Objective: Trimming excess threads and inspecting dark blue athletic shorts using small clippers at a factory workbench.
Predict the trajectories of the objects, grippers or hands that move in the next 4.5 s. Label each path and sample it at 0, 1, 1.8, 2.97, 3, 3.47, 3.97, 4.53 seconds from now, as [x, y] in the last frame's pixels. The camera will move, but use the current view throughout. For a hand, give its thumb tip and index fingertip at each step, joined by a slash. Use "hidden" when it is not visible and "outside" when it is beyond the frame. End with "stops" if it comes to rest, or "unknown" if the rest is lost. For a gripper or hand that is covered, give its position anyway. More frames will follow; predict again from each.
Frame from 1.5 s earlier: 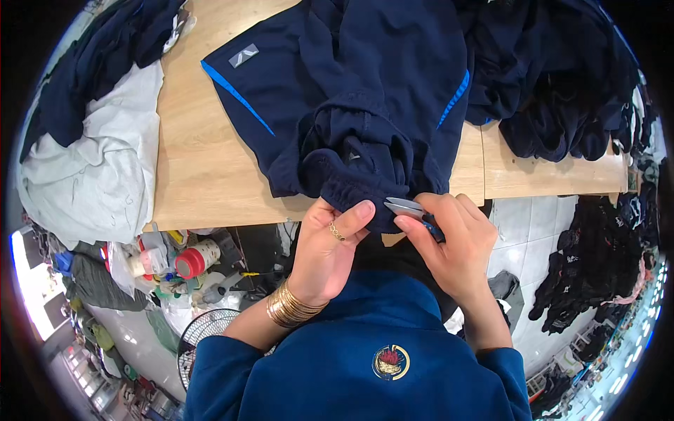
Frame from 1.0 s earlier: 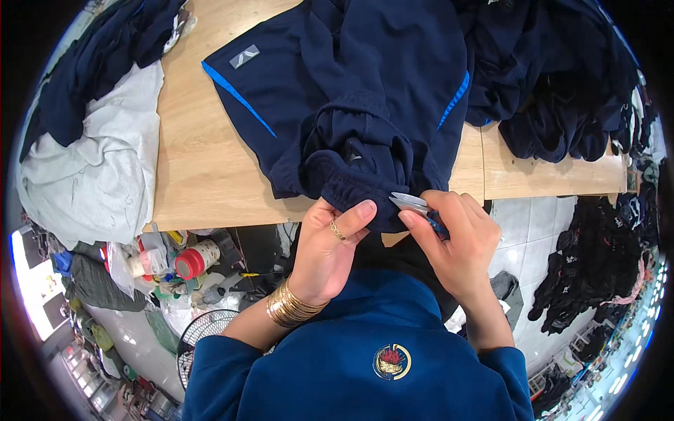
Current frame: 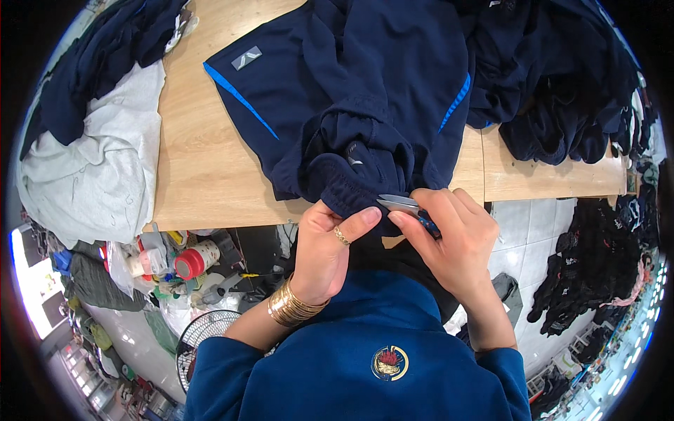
blue-handled thread clippers: [415, 212] [455, 167] [526, 130] [504, 210] [512, 211] [490, 240] [471, 239] [518, 214]
navy shorts with bright blue stripes: [350, 107] [353, 89] [387, 108] [389, 114] [390, 115] [388, 116] [391, 117] [383, 117]
left hand: [373, 212]/[371, 192] [371, 181]/[360, 135] [366, 157]/[360, 159] [420, 225]/[428, 190] [420, 225]/[427, 190] [427, 231]/[417, 213] [430, 237]/[427, 210] [408, 224]/[400, 198]
right hand: [395, 215]/[417, 200] [420, 175]/[428, 165] [489, 188]/[482, 147] [466, 211]/[481, 182] [471, 213]/[487, 184] [462, 249]/[483, 222] [450, 243]/[474, 227] [467, 215]/[492, 179]

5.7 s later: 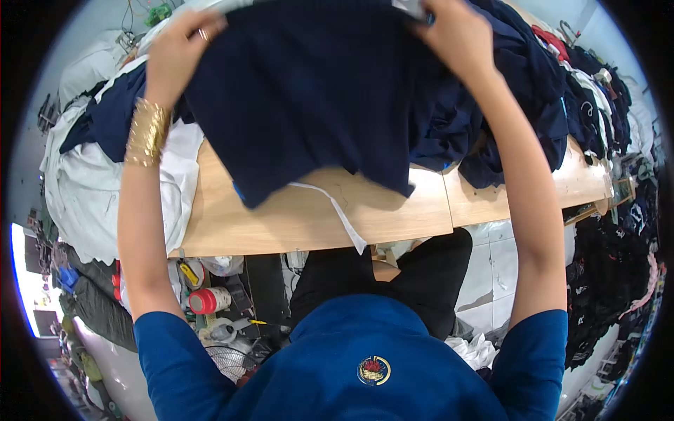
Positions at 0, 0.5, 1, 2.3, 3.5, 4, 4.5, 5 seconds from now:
blue-handled thread clippers: [417, 11] [393, 170] [453, 191] [411, 232] [453, 125] [453, 230] [391, 214] [410, 196]
navy shorts with bright blue stripes: [311, 95] [331, 115] [330, 118] [318, 112] [291, 168] [312, 202] [312, 202] [317, 202]
white fabric strip: [337, 207] [336, 199] [189, 151] [180, 162] stops
left hand: [211, 29]/[210, 20] [309, 199]/[317, 186] [172, 168]/[170, 166] [245, 150]/[253, 138] [198, 217]/[202, 204] [233, 224]/[227, 210] [323, 143]/[324, 143] [313, 141]/[305, 127]
right hand: [414, 28]/[425, 11] [408, 169]/[396, 158] [440, 190]/[440, 179] [419, 235]/[407, 203] [431, 127]/[433, 128] [441, 229]/[443, 224] [390, 217]/[387, 202] [404, 199]/[413, 190]

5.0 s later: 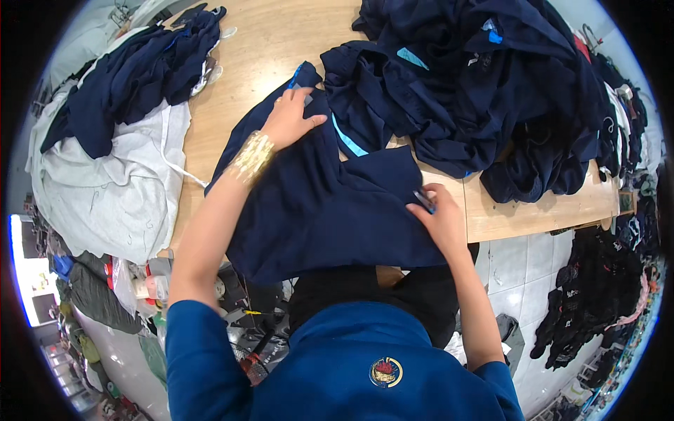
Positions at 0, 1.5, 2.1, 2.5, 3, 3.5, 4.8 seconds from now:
blue-handled thread clippers: [425, 202] [483, 163] [496, 218] [435, 222] [399, 227] [396, 259] [413, 280]
navy shorts with bright blue stripes: [321, 200] [354, 182] [368, 144] [358, 180] [358, 180] [356, 188] [359, 191]
left hand: [320, 129]/[311, 112] [277, 126]/[272, 113] [262, 184]/[258, 171] [323, 215]/[328, 206] [322, 193]/[321, 174] [324, 238]/[331, 218] [349, 256]/[360, 254]
right hand: [419, 205]/[429, 195] [464, 157]/[470, 152] [490, 211]/[491, 206] [419, 207]/[414, 200] [398, 228]/[390, 211] [389, 260]/[386, 235] [414, 270]/[407, 257]

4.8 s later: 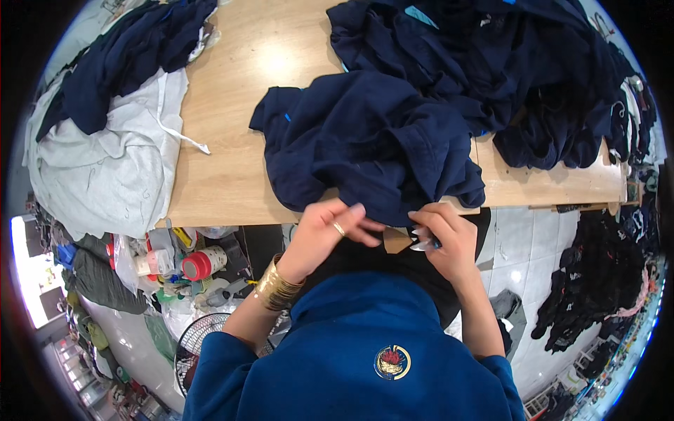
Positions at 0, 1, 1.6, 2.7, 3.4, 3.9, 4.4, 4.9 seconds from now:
blue-handled thread clippers: [425, 242] [528, 201] [512, 215] [485, 124] [621, 132] [618, 181] [628, 195] [474, 243]
navy shorts with bright blue stripes: [366, 147] outside [123, 48] stops
navy shorts with light blue stripes: [374, 44] [374, 44] [374, 44] [419, 137] [518, 144] [499, 159] [504, 168] [433, 198]
right hand: [426, 231]/[419, 216] [516, 187]/[515, 186] [499, 205]/[501, 198] [474, 125]/[483, 104] [600, 110]/[596, 110] [614, 150]/[608, 153] [619, 171]/[614, 170] [451, 269]/[440, 223]

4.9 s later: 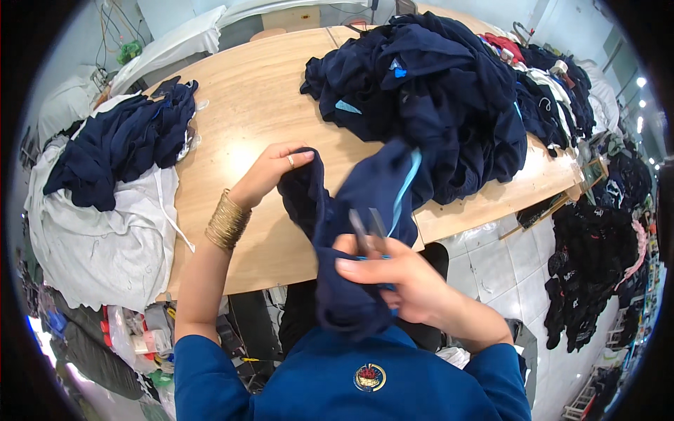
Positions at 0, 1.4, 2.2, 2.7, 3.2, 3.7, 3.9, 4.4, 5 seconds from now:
blue-handled thread clippers: [373, 242] [464, 196] [429, 227] [418, 249] [429, 229] [471, 200] [472, 200] [401, 201] [476, 135]
navy shorts with light blue stripes: [353, 232] [343, 242] [361, 266] [356, 271] [373, 270] [360, 255] [361, 255] [357, 259] [427, 213]
left hand: [307, 156]/[312, 160] [241, 188]/[254, 188] [351, 245]/[360, 241] [356, 253]/[365, 249] [343, 260]/[351, 239] [269, 246]/[288, 232] [268, 244]/[289, 229] [313, 245]/[340, 224] [369, 256]/[365, 234]
right hand: [355, 256]/[352, 240] [432, 206]/[437, 205] [404, 239]/[406, 234] [392, 263]/[400, 227] [396, 249]/[411, 240] [459, 199]/[453, 203] [458, 203]/[455, 208] [370, 224]/[374, 217] [455, 146]/[446, 140]

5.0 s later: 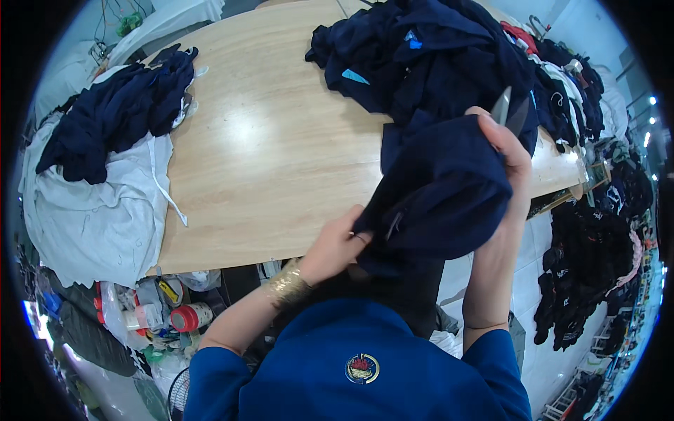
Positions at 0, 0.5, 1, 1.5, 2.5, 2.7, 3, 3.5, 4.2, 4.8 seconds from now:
blue-handled thread clippers: [507, 118] [520, 166] [524, 185] [522, 138] [373, 153] [373, 163] [451, 153] [467, 161] [409, 178] [370, 258]
navy shorts with light blue stripes: [437, 195] [364, 210] [363, 208] [310, 128] [287, 190] [295, 197] [322, 205] [326, 202] [319, 204] [312, 193]
left hand: [373, 234]/[370, 211] [221, 174]/[244, 167] [221, 186]/[242, 170] [199, 11]/outside [326, 228]/[300, 202] [313, 184]/[301, 171] [269, 175]/[282, 189] [257, 166]/[269, 192] [322, 192]/[302, 150] [354, 262]/[332, 194]
right hand: [483, 126]/[474, 119] [500, 164]/[496, 170] [493, 179]/[495, 181] [479, 124]/[478, 126] [340, 165]/[346, 165] [343, 175]/[349, 174] [418, 155]/[421, 161] [435, 159]/[438, 167] [388, 182]/[391, 174] [340, 276]/[337, 254]

